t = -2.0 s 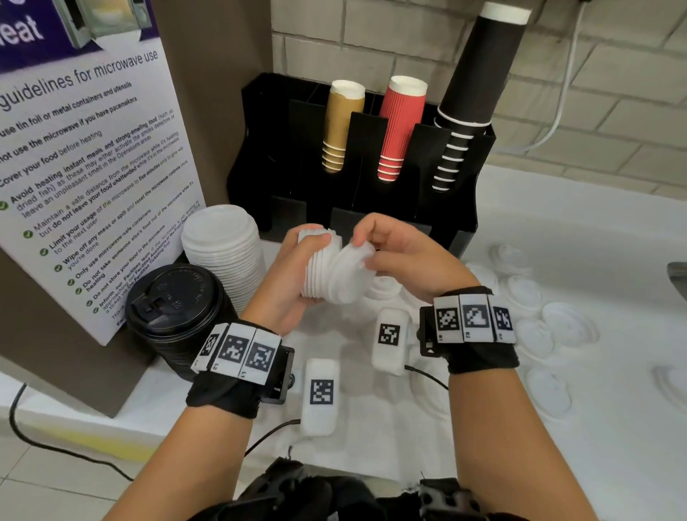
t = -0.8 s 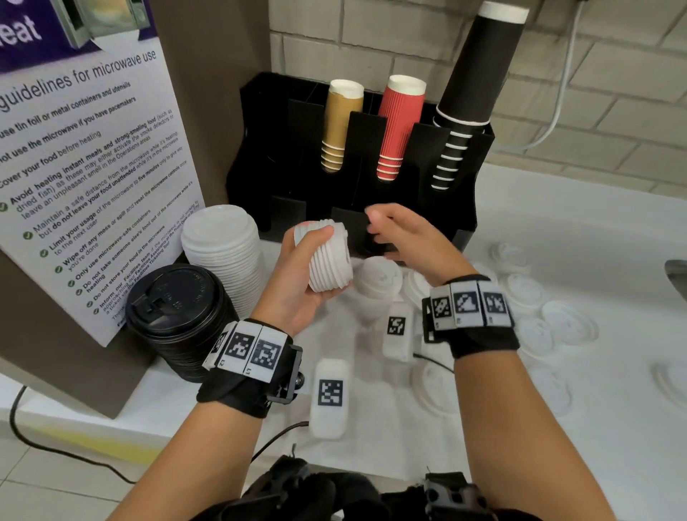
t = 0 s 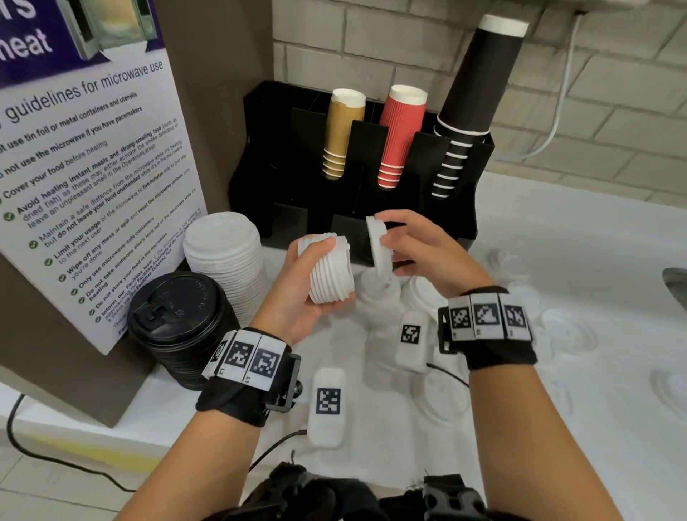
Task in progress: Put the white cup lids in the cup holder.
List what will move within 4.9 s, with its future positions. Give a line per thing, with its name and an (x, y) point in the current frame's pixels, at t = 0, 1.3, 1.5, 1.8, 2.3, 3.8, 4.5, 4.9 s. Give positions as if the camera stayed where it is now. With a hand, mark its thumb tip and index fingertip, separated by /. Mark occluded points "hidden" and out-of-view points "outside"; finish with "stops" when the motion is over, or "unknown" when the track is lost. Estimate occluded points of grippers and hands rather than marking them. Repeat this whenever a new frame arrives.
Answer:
stack of small white lids: (328, 269) (342, 267) (338, 264) (331, 260) (328, 258) (332, 257) (356, 268) (356, 270)
white cup lid: (378, 246) (364, 263) (359, 261) hidden hidden hidden hidden hidden
white cup lid: (378, 286) (378, 286) (378, 286) (371, 280) (376, 247) hidden hidden hidden
white cup lid: hidden hidden hidden hidden (377, 285) (378, 272) (377, 265) (373, 264)
left hand: (332, 243)/(329, 238) (348, 239)/(347, 235) (355, 239)/(344, 233) (338, 241)/(329, 228) (336, 237)/(326, 228) (338, 238)/(325, 227) (362, 249)/(351, 238) (358, 244)/(356, 236)
right hand: (379, 239)/(371, 220) (365, 272)/(352, 228) (356, 262)/(348, 222) (366, 294)/(362, 262) (373, 251)/(365, 222) (371, 277)/(368, 255) (377, 267)/(373, 235) (366, 261)/(360, 230)

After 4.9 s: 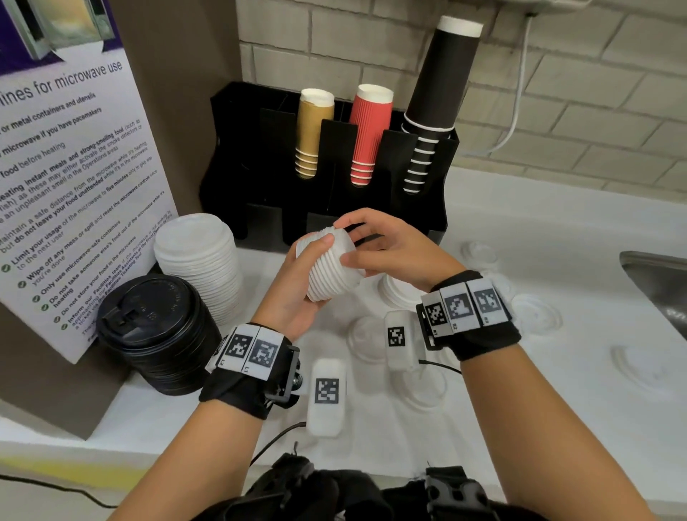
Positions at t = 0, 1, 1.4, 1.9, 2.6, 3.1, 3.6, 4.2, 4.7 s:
stack of small white lids: (331, 265) (333, 304) (337, 307) (336, 304) (338, 305) (344, 304) (342, 307) (347, 306) (364, 304)
white cup lid: (368, 338) (367, 334) (366, 332) (386, 308) (343, 291) (349, 292) (347, 296) (356, 295) hidden
left hand: (331, 239)/(330, 232) (338, 282)/(340, 291) (337, 277)/(331, 263) (341, 324)/(319, 281) (348, 327)/(333, 287) (353, 324)/(333, 289) (354, 333)/(336, 292) (360, 334)/(338, 282) (371, 327)/(352, 277)
right hand: (340, 255)/(333, 225) (328, 320)/(326, 284) (362, 351)/(361, 310) (377, 320)/(379, 288) (330, 301)/(329, 274) (336, 291)/(340, 267) (332, 316)/(331, 281) (345, 308)/(340, 270) (429, 412)/(407, 360)

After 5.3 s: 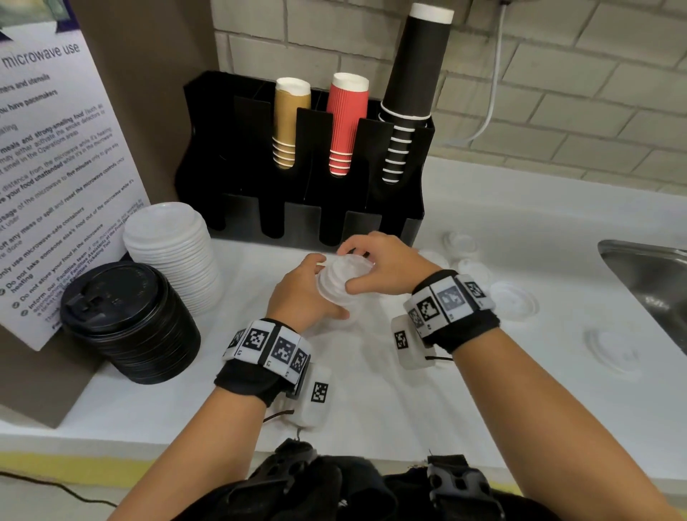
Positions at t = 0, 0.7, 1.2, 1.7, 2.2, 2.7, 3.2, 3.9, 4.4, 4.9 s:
white cup lid: (386, 269) (386, 269) (383, 258) (347, 274) (346, 278) hidden hidden hidden hidden hidden
white cup lid: hidden hidden hidden hidden hidden (377, 268) (370, 244) (351, 271) hidden hidden
left hand: (348, 315)/(327, 260) (351, 312)/(335, 266) (351, 316)/(337, 269) (353, 315)/(337, 272) (356, 313)/(335, 262) (360, 300)/(341, 249) (355, 302)/(337, 256) (354, 303)/(332, 252) (355, 299)/(338, 255) (352, 302)/(340, 256)
right hand: (343, 286)/(335, 255) (369, 254)/(375, 236) (377, 265)/(379, 240) (345, 290)/(331, 258) (344, 297)/(331, 264) (376, 288)/(367, 254) (367, 243)/(364, 222) (338, 283)/(345, 255) (367, 270)/(370, 250) (376, 257)/(378, 241)

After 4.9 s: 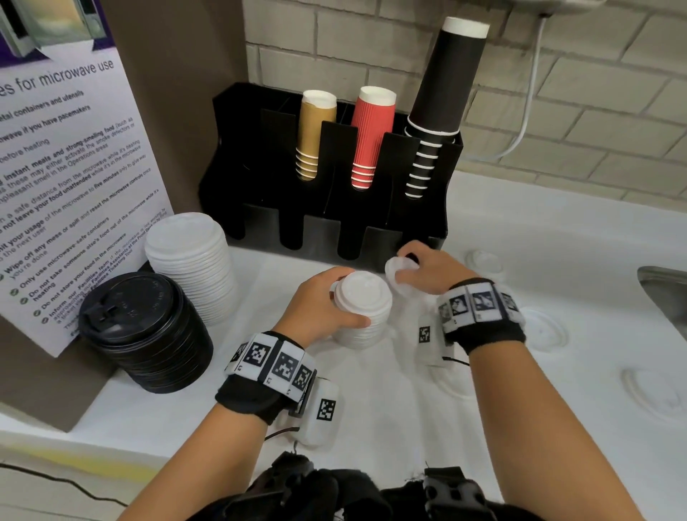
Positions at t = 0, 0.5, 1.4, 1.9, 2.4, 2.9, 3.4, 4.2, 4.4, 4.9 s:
stack of small white lids: (363, 306) (363, 308) (384, 308) (394, 307) stops
white cup lid: (401, 274) (368, 289) hidden hidden hidden hidden hidden hidden hidden hidden
white cup lid: (459, 321) (459, 321) (459, 321) (449, 318) (464, 275) (402, 287) hidden hidden hidden hidden
white cup lid: hidden hidden hidden hidden hidden hidden hidden (456, 320) (428, 292) (400, 288)
left hand: (367, 322)/(357, 273) (371, 324)/(356, 269) (393, 322)/(380, 276) (405, 319)/(388, 270) (405, 320)/(387, 269) (406, 321)/(374, 255) (404, 317)/(392, 271) (406, 317)/(391, 273) (410, 318)/(378, 253) (405, 319)/(363, 238)
right hand: (394, 275)/(398, 258) (363, 305)/(355, 268) (449, 340)/(448, 301) (443, 339)/(440, 300) (440, 280)/(451, 251) (390, 299)/(391, 269) (437, 289)/(445, 279) (447, 328)/(465, 301) (417, 299)/(435, 265) (391, 302)/(384, 267)

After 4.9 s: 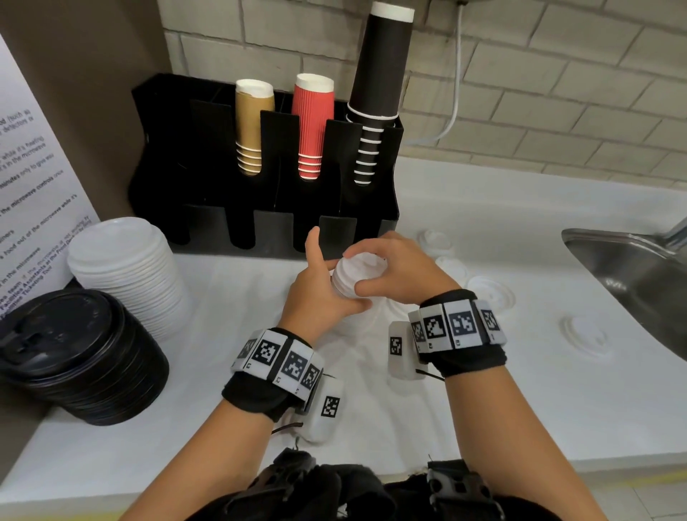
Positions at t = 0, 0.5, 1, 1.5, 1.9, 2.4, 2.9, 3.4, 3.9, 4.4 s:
white cup lid: hidden (407, 296) (415, 262) (360, 264) (358, 269) hidden hidden hidden hidden hidden
white cup lid: (406, 263) (406, 263) hidden hidden hidden hidden (405, 257) (387, 251) (366, 268) hidden
left hand: (369, 302)/(318, 227) (370, 297)/(351, 255) (371, 298)/(350, 254) (372, 298)/(312, 221) (370, 299)/(351, 252) (380, 297)/(354, 232) (373, 294)/(345, 242) (377, 292)/(349, 248) (378, 294)/(340, 238) (378, 294)/(356, 255)
right hand: (354, 287)/(342, 253) (398, 294)/(404, 267) (407, 271)/(417, 247) (354, 281)/(341, 250) (355, 285)/(346, 252) (397, 260)/(402, 235) (403, 266)/(403, 246) (382, 255)/(379, 231) (356, 281)/(344, 254) (436, 300)/(448, 285)

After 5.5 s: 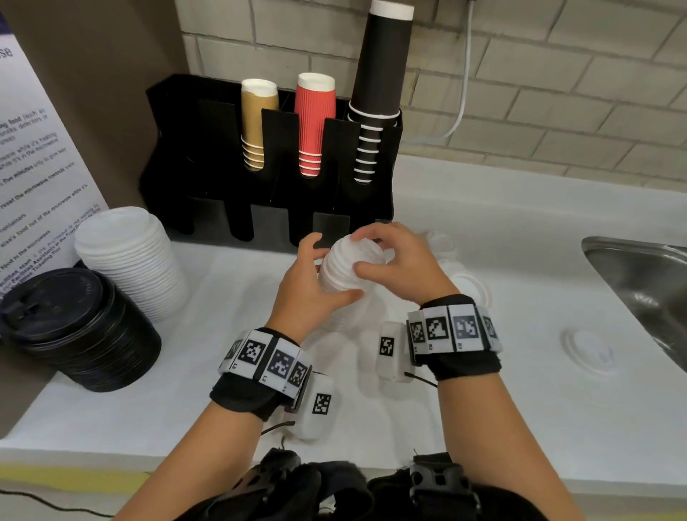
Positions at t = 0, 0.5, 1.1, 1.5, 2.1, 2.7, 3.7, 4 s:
white cup lid: hidden hidden (465, 285) (391, 228) (369, 252) (349, 256) hidden hidden
white cup lid: hidden hidden hidden hidden hidden hidden (449, 348) (395, 268)
left hand: (363, 291)/(321, 232) (362, 293)/(343, 249) (359, 292)/(342, 252) (360, 290)/(341, 249) (361, 288)/(337, 246) (362, 288)/(334, 233) (358, 287)/(343, 254) (360, 289)/(340, 244)
right hand: (354, 268)/(350, 238) (339, 282)/(334, 254) (434, 299)/(446, 304) (400, 226)/(407, 204) (374, 257)/(367, 232) (348, 276)/(344, 245) (439, 359)/(453, 330) (385, 278)/(398, 241)

